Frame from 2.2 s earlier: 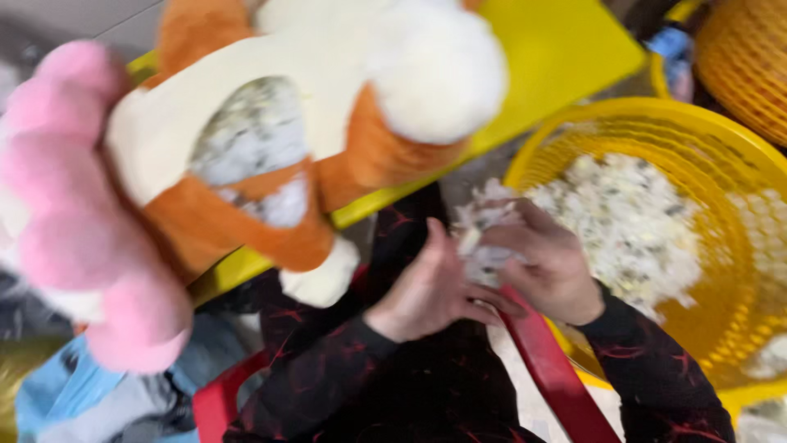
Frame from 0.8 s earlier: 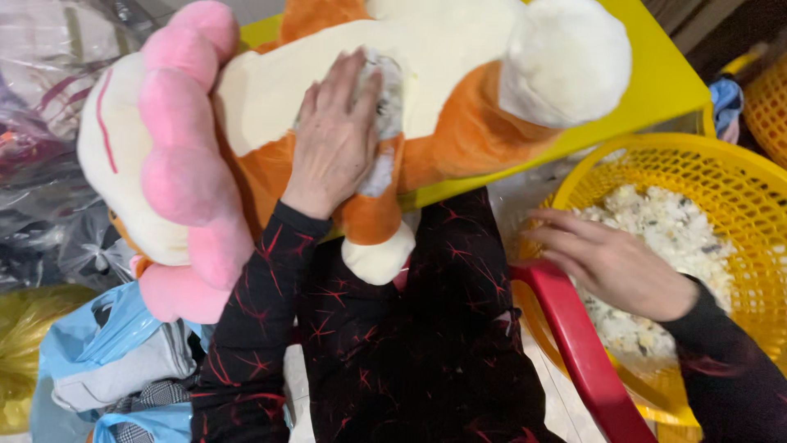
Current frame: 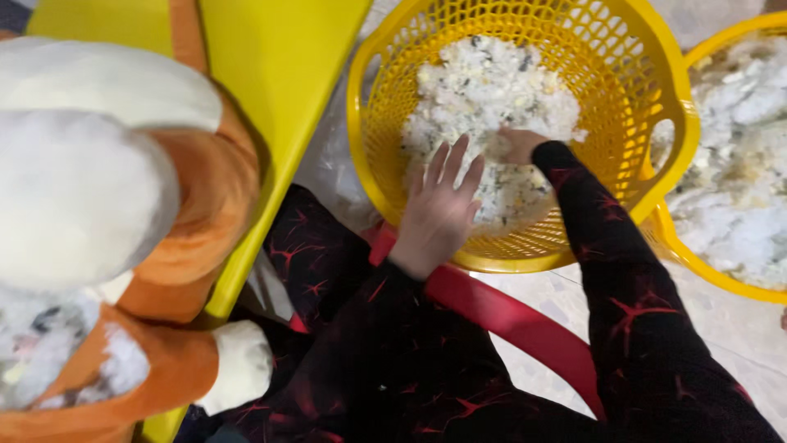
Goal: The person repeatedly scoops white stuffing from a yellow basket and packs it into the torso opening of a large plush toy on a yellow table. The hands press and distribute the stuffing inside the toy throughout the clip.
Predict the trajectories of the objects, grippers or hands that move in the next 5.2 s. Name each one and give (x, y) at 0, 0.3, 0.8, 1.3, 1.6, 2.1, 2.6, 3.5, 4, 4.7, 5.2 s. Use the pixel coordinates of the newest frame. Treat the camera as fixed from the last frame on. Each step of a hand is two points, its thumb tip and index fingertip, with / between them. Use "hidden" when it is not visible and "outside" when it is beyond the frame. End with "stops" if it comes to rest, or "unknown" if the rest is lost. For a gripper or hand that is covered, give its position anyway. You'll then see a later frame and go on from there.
orange and cream plush lion with pink mane: (86, 265) (86, 265) (86, 265) (86, 265) (86, 265) (86, 265) (86, 265) (47, 307) (61, 302) (106, 269) (123, 260)
handful of white stuffing: hidden hidden (486, 145) (500, 142) (500, 135) (412, 246) outside outside hidden hidden hidden
left hand: (474, 207)/(477, 162) (463, 179)/(472, 140) (489, 180)/(462, 135) (506, 150)/(457, 105) (496, 138)/(496, 115) (426, 248)/(401, 203) outside (10, 388)/outside (101, 408)/(38, 393) (141, 376)/(41, 342) (79, 388)/(34, 382)
right hand: (495, 161)/(493, 128) (461, 181)/(452, 153) (493, 150)/(485, 128) (503, 181)/(494, 101) (500, 181)/(521, 75) (459, 237)/(445, 166) (8, 399)/outside (41, 341)/outside (63, 409)/(1, 412) (109, 370)/(43, 328) (112, 350)/(142, 300)

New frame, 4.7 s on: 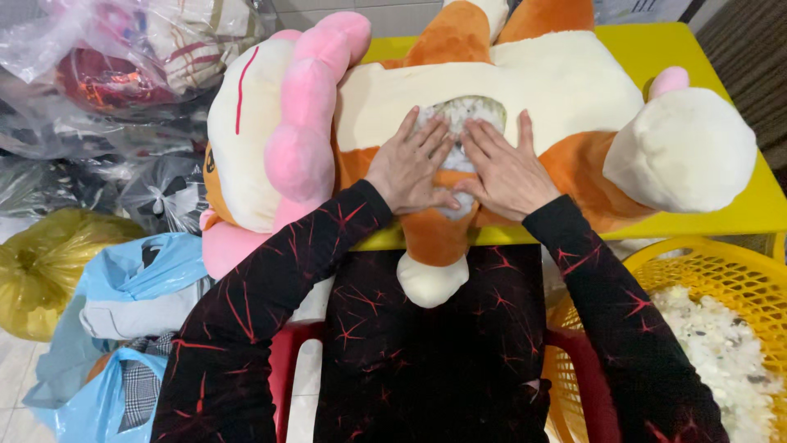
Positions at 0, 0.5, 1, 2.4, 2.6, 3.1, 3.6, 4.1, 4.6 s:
orange and cream plush lion with pink mane: (449, 135) (446, 139) (435, 125) stops
handful of white stuffing: hidden hidden hidden (718, 371) (757, 385) (715, 343) (715, 340) (701, 340) (482, 129)
left hand: (457, 207)/(450, 134) (445, 175)/(405, 141) (533, 252)/(546, 225) (730, 390)/(750, 363) (762, 412)/(773, 336) (722, 358)/(729, 347) (715, 338)/(729, 331) (691, 321)/(702, 319) (472, 124)/(476, 97)
right hand: (456, 185)/(467, 132) (468, 179)/(498, 178) (549, 285)/(546, 255) (736, 396)/(732, 391) (768, 404)/(763, 395) (774, 413)/outside (703, 412)/(743, 368) (691, 362)/(724, 328) (504, 139)/(510, 132)

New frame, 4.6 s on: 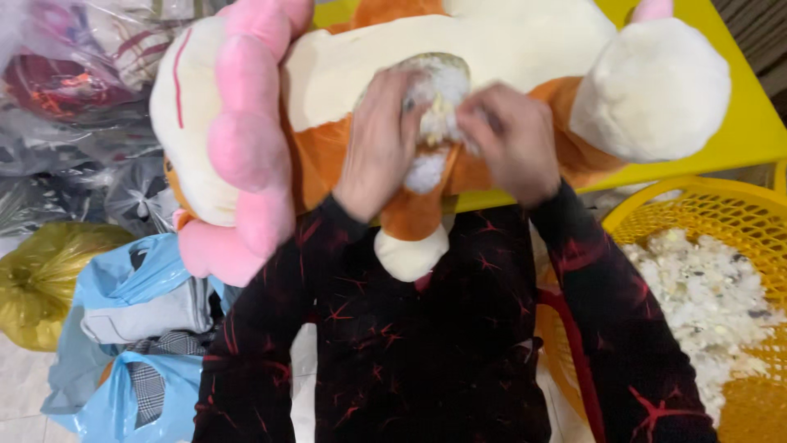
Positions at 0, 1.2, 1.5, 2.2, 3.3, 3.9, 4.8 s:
left hand: (421, 104)/(420, 75) (377, 159)/(369, 163) (369, 173)/(377, 162) (538, 294)/(574, 237) (698, 391)/(733, 356) (704, 375)/(730, 343) (758, 307)/(756, 297)
right hand: (461, 116)/(466, 108) (464, 145)/(457, 144) (455, 168)/(442, 145) (648, 302)/(651, 264) (621, 360)/(610, 352) (689, 361)/(677, 354) (767, 317)/outside

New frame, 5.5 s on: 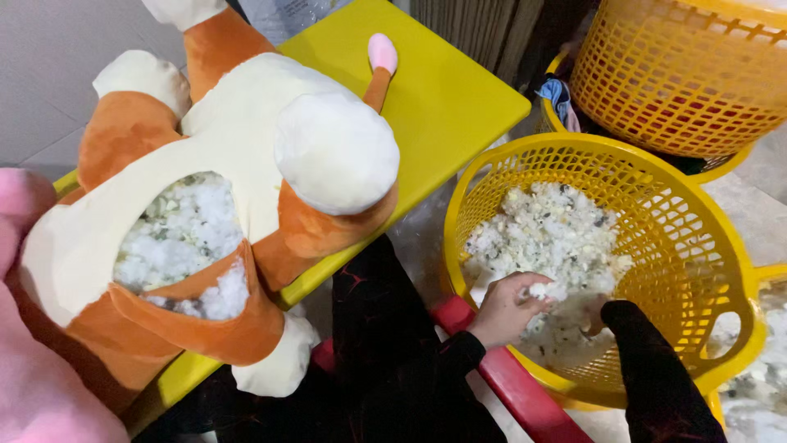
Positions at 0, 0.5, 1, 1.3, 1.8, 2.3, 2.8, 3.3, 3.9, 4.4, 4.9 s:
orange and cream plush lion with pink mane: (178, 234) (178, 234) (178, 234) (178, 234) (178, 234) (205, 225) (210, 215) (236, 210) (235, 209) (237, 212) (244, 205)
handful of white stuffing: (544, 290) (555, 267) (556, 266) (556, 262) (511, 278) (117, 257) (108, 250) (159, 235) (161, 249) hidden hidden
left hand: (550, 300)/(549, 282) (531, 268)/(520, 252) (559, 268)/(553, 252) (564, 260)/(561, 245) (498, 301)/(492, 273) (154, 280)/(101, 240) (164, 287)/(108, 234) (200, 306)/(161, 257) (160, 305)/(163, 276) (136, 346)/(141, 318) (164, 355)/(147, 260)
right hand: (583, 332)/(577, 304) (580, 291)/(575, 227) (560, 301)/(569, 217) (606, 304)/(607, 235) (517, 319)/(516, 245) (132, 255)/(92, 209) (199, 233)/(175, 186) (204, 242)/(169, 233) (236, 269)/(181, 249) (234, 280)/(205, 262) (244, 278)/(171, 241)

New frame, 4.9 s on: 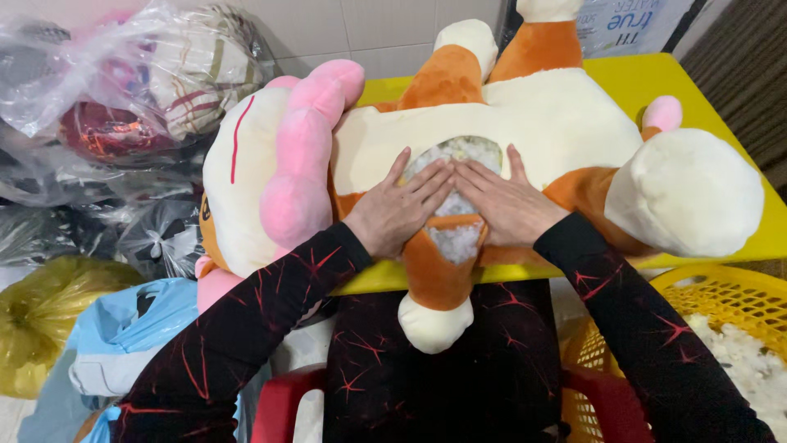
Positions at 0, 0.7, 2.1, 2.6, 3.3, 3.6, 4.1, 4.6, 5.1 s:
orange and cream plush lion with pink mane: (449, 172) (443, 166) (408, 159) (408, 159) (408, 159) (435, 162) (451, 170) (441, 168) (437, 158)
handful of white stuffing: hidden hidden outside outside (673, 348) (476, 162) (437, 162) hidden hidden
left hand: (397, 256)/(449, 179) (423, 251)/(453, 196) outside outside (676, 356)/(693, 323) (461, 189)/(459, 134) (437, 206)/(434, 162) (430, 211)/(376, 198) (388, 257)/(438, 184)
right hand: (481, 236)/(451, 173) (531, 280)/(521, 215) outside outside (652, 362)/(666, 305) (477, 187)/(493, 130) (444, 200)/(441, 160) (456, 205)/(487, 194) (488, 242)/(465, 162)

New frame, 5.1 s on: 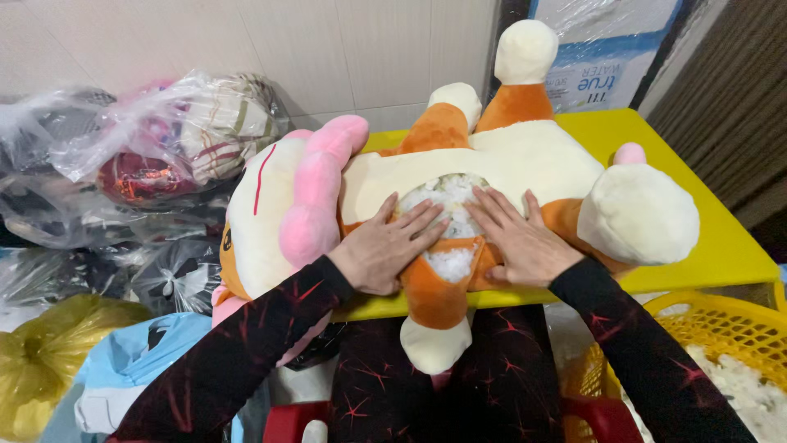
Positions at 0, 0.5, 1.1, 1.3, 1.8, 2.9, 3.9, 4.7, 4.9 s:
handful of white stuffing: hidden hidden hidden hidden hidden hidden outside (457, 204) hidden
left hand: (398, 289)/(444, 222) (418, 270)/(396, 233) (462, 240)/(455, 203) (452, 233)/(431, 203) (499, 267)/(509, 235) outside (783, 431)/outside (438, 217)/(451, 186) (406, 246)/(438, 201)
right hand: (490, 278)/(468, 204) (496, 240)/(498, 232) (470, 221)/(464, 191) (473, 222)/(473, 208) (546, 355)/(531, 316) outside outside (468, 220)/(460, 208) (504, 252)/(476, 206)

